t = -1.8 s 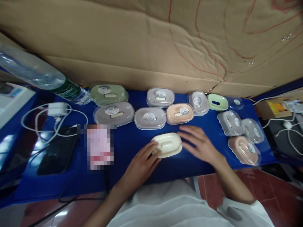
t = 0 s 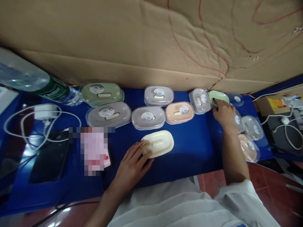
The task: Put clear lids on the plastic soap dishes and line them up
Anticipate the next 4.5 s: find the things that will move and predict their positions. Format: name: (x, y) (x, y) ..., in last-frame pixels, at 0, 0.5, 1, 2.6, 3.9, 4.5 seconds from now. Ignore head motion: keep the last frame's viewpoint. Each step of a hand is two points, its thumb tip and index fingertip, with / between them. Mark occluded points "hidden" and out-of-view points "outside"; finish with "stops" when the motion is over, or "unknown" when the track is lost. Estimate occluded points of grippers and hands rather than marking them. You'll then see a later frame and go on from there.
light green slotted soap dish tray: (219, 99) (211, 115) (156, 147) (152, 146) (157, 152) (167, 100)
clear lid with sticker: (236, 100) (236, 100) (236, 100) hidden (156, 151) (167, 99)
left hand: (150, 157)/(153, 153) (150, 158)/(152, 151) (146, 163)/(150, 151) (144, 160)/(141, 151) (150, 164)/(146, 143) (146, 162)/(145, 144)
right hand: (215, 106)/(215, 99) (208, 133)/(211, 121) (158, 161)/(148, 156) unknown

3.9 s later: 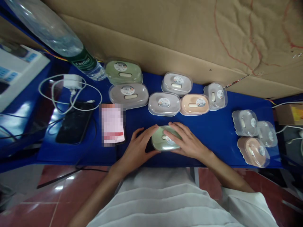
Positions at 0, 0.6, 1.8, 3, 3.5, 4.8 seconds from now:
light green slotted soap dish tray: (167, 138) (186, 89) (181, 87) stops
clear lid with sticker: (167, 136) (187, 87) (183, 85) stops
peach slotted soap dish tray: (253, 152) (253, 152) (210, 142) (190, 138) (180, 132) (156, 140)
clear lid with sticker: (256, 151) (256, 151) (208, 137) (208, 124) stops
cream soap dish base: hidden hidden hidden hidden (173, 149) (187, 133)
gray scalloped lidded soap dish: (245, 123) (245, 123) (245, 123) (245, 123) (245, 123) (236, 118)
left hand: (158, 148)/(158, 127) (155, 145)/(158, 128) (169, 154)/(176, 143) (178, 150)/(178, 150) (169, 143)/(173, 142) (158, 152)/(163, 147)
right hand: (169, 147)/(162, 132) (183, 104)/(189, 78) (201, 151)/(208, 137) (218, 138)/(216, 127) (180, 155)/(176, 150) (232, 116)/(236, 107)

